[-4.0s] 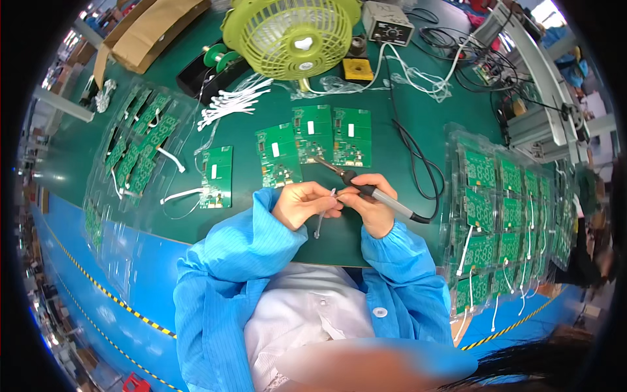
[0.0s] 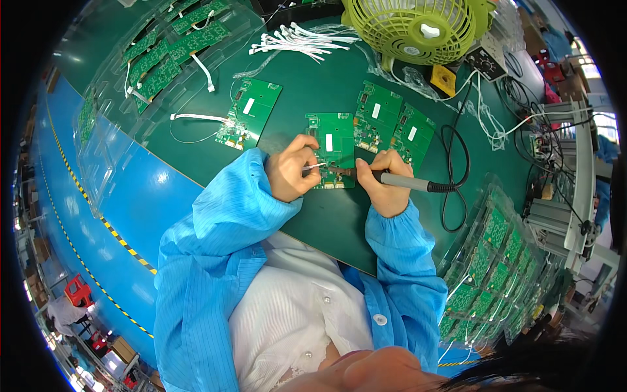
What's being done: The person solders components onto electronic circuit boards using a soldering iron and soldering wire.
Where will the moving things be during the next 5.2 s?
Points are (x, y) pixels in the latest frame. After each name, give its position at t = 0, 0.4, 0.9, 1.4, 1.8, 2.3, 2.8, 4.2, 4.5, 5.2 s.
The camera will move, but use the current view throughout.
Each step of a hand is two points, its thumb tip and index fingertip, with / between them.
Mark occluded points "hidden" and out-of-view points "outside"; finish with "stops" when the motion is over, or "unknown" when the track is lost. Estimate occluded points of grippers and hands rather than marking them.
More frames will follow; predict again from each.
right hand: (359, 165)/(374, 176) (363, 163)/(380, 174) (373, 161)/(387, 172) (368, 160)/(386, 171) (362, 162)/(379, 172) (356, 167)/(373, 176) (353, 167)/(368, 177) unknown

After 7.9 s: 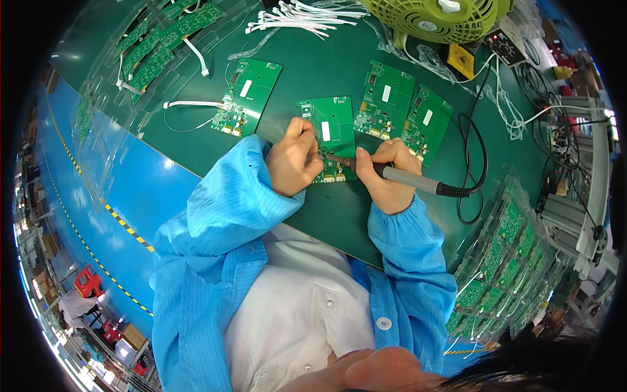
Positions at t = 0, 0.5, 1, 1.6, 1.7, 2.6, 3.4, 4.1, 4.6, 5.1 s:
soldering iron with gray handle: (387, 171) (417, 166) (431, 161) (470, 191) (468, 190) (513, 94) (414, 199) (428, 199) (428, 202) (423, 206)
green circuit board: (327, 138) (327, 136) (263, 106) (251, 95) stops
green circuit board: (384, 100) (384, 100) (384, 100) (384, 100) (384, 100) (370, 115) (353, 161) stops
white ribbon cable: hidden hidden hidden hidden hidden (343, 122) (367, 201) (323, 208) (325, 155) (331, 168)
left hand: (310, 158)/(310, 157) (310, 156)/(311, 155) (249, 124)/(247, 122) (297, 32)/(305, 24) (294, 26)/(299, 20) (355, 145)/(361, 137) (358, 211)/(366, 206) (319, 205)/(321, 203) (322, 157)/(323, 153) (327, 171)/(326, 167)
right hand: (359, 154)/(377, 164) (385, 144)/(402, 155) (409, 144)/(410, 142) (465, 170)/(463, 173) (464, 172)/(459, 175) (511, 72)/(503, 66) (376, 203)/(404, 190) (402, 191)/(418, 175) (398, 186)/(411, 183) (400, 185)/(415, 195)

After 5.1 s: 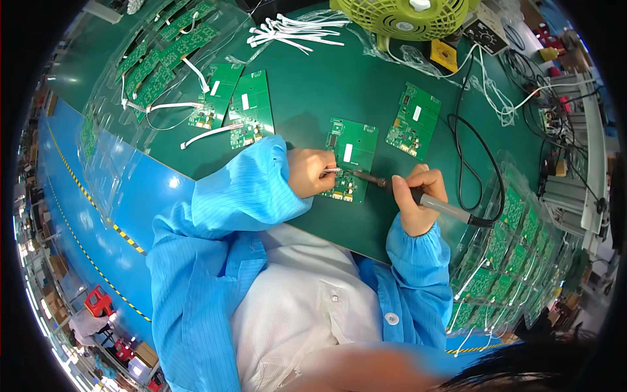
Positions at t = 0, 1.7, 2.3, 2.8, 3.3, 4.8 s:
soldering iron with gray handle: (419, 197) hidden hidden (400, 202) (398, 202) (413, 201)

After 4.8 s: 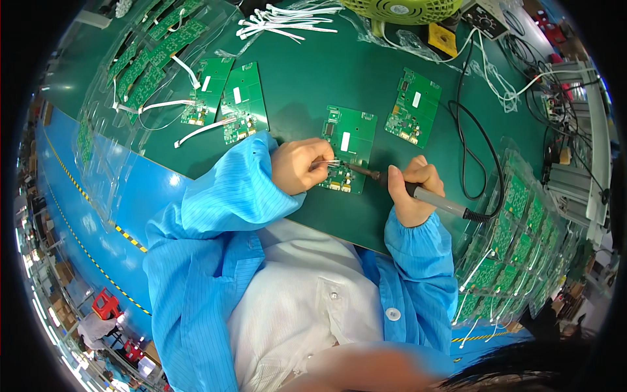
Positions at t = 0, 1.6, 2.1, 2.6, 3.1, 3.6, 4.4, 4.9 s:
soldering iron with gray handle: (414, 191) hidden hidden (395, 193) (414, 192) (411, 190) (404, 188) (397, 187)

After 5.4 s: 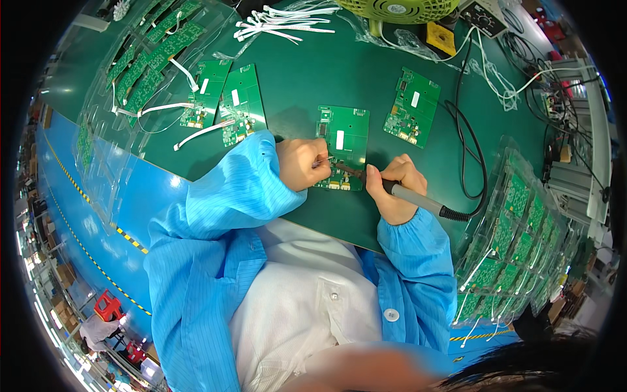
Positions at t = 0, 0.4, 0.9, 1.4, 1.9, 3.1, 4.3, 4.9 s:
soldering iron with gray handle: (395, 189) (415, 192) (409, 188) (402, 188) (395, 186) (468, 173) (498, 68) (476, 154)
green circuit board: (341, 147) (341, 147) (341, 147) (341, 147) (341, 147) (318, 125) (291, 85) (291, 85)
green circuit board: (412, 107) (412, 107) (412, 107) (412, 107) (412, 107) (412, 107) (385, 156) (382, 152)
white ribbon cable: (323, 161) (323, 160) (323, 160) (323, 159) (323, 160) hidden (259, 106) (259, 106)
left hand: (318, 165)/(317, 161) (318, 165)/(317, 161) (319, 166)/(316, 164) (319, 163)/(317, 163) (317, 163)/(316, 161) (295, 139)/(293, 136) (367, 191)/(374, 170) (289, 21)/(300, 14)
right hand: (371, 169)/(387, 180) (386, 169)/(404, 180) (380, 166)/(398, 177) (374, 167)/(392, 178) (370, 166)/(387, 177) (468, 154)/(462, 152) (484, 32)/(481, 29) (478, 152)/(479, 136)

